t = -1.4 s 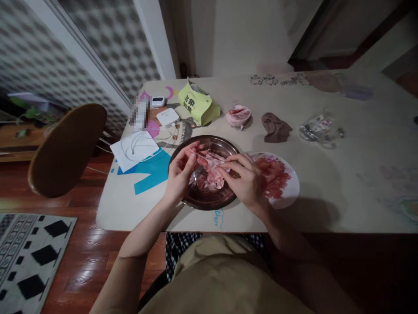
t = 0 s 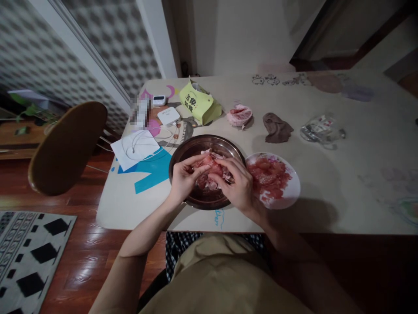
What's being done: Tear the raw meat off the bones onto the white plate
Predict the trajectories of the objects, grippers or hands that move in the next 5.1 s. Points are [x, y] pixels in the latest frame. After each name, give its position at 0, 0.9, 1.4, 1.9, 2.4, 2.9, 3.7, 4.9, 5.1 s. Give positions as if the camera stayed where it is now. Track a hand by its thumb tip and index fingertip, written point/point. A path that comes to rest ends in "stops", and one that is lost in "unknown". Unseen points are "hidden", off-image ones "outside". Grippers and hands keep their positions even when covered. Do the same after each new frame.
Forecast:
small pink-red fleshy piece: [210, 167] [216, 166] [215, 163] [214, 166] [214, 168] [215, 171] stops
left hand: [212, 166]/[209, 155] [204, 168]/[214, 163] [208, 167]/[214, 154] [214, 169]/[218, 155] [212, 169]/[219, 159] [214, 173]/[223, 162] [212, 178]/[228, 167] [216, 175]/[222, 162] [217, 178]/[224, 164]
right hand: [213, 170]/[212, 162] [227, 171]/[215, 165] [223, 171]/[213, 164] [215, 177]/[211, 170] [219, 174]/[212, 171] [222, 174]/[216, 173] [219, 178]/[214, 179] [221, 175]/[215, 174] [219, 177]/[216, 174]

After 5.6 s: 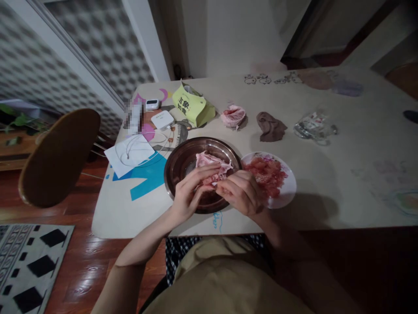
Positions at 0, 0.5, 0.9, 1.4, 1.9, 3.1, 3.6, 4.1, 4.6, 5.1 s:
small pink-red fleshy piece: [211, 180] [201, 169] [207, 170] [210, 181] [201, 171] [207, 171] [222, 163] [273, 171] [289, 175] [286, 175]
left hand: [212, 186]/[220, 172] [202, 169]/[210, 157] [205, 173]/[212, 158] [210, 183]/[222, 166] [197, 172]/[209, 160] [206, 175]/[207, 156] [222, 168]/[225, 150] [269, 180]/[282, 164] [282, 185]/[293, 170] [276, 180]/[281, 174]
right hand: [215, 185]/[213, 186] [227, 167]/[221, 168] [216, 172]/[210, 170] [216, 178]/[213, 180] [214, 178]/[210, 180] [216, 173]/[211, 169] [225, 168]/[225, 164] [278, 178]/[278, 171] [291, 181]/[292, 176] [292, 183]/[296, 179]

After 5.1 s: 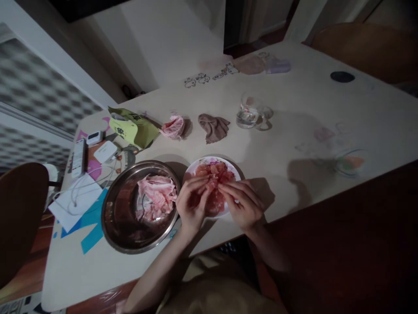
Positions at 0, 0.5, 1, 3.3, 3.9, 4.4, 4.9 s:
small pink-red fleshy piece: [214, 182] [214, 184] [213, 191] [217, 196] [218, 201] [219, 202] [219, 198]
left hand: [210, 188]/[209, 183] [209, 193]/[210, 195] [211, 197]/[211, 203] [212, 203]/[213, 207] unknown
right hand: [221, 188]/[217, 186] [219, 194]/[215, 188] [219, 195]/[215, 192] [225, 204]/[221, 197] [224, 208]/[217, 202] [224, 204]/[219, 204] [226, 203]/[223, 198]

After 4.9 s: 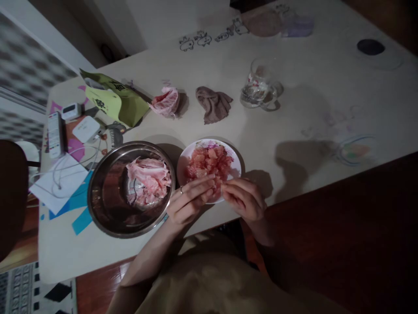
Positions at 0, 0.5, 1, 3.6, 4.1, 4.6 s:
small pink-red fleshy piece: [216, 186] [213, 185] [216, 185] [102, 205] [116, 202] [106, 205]
left hand: [207, 196]/[212, 195] [207, 193]/[211, 195] [207, 191]/[210, 194] [113, 218]/[90, 220] unknown
right hand: [224, 190]/[221, 186] [219, 185]/[213, 186] [222, 185]/[219, 186] [107, 211]/[91, 215] [120, 207]/[112, 208] [117, 210]/[103, 212]

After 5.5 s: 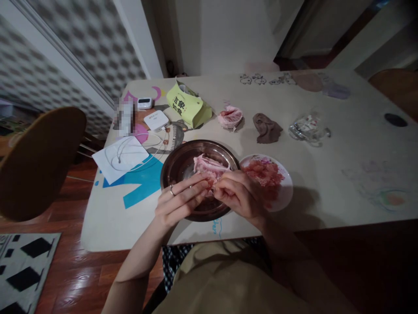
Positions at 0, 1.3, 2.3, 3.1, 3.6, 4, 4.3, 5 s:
small pink-red fleshy piece: [211, 184] [202, 177] [203, 175] [209, 181] [206, 179] [201, 175] [202, 173] [206, 179]
left hand: [199, 198]/[207, 190] [197, 180]/[194, 182] [200, 177]/[194, 173] [207, 182]/[205, 179] [201, 181]/[203, 178] [200, 175]/[196, 171] [202, 175]/[197, 172] [205, 182]/[206, 183]
right hand: [217, 186]/[214, 185] [213, 182]/[208, 176] [215, 177]/[209, 171] [215, 177]/[209, 171] [214, 181]/[206, 175] [213, 177]/[207, 168] [212, 176]/[208, 174] [210, 179]/[206, 178]

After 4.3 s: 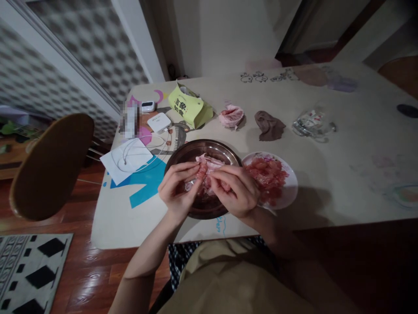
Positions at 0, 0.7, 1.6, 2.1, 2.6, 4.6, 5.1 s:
small pink-red fleshy piece: [204, 171] [207, 177] [209, 178] [211, 184] [211, 182] [216, 184] [215, 184]
left hand: [204, 174]/[198, 170] [207, 180]/[207, 181] [206, 183]/[206, 186] [207, 190]/[210, 187] [209, 189]/[210, 187] [208, 193]/[215, 183] [207, 191]/[213, 183]
right hand: [214, 174]/[209, 172] [211, 177]/[207, 176] [213, 184]/[208, 182] [215, 189]/[212, 185] [214, 187]/[211, 185] [220, 192]/[211, 190] [217, 184]/[212, 184]

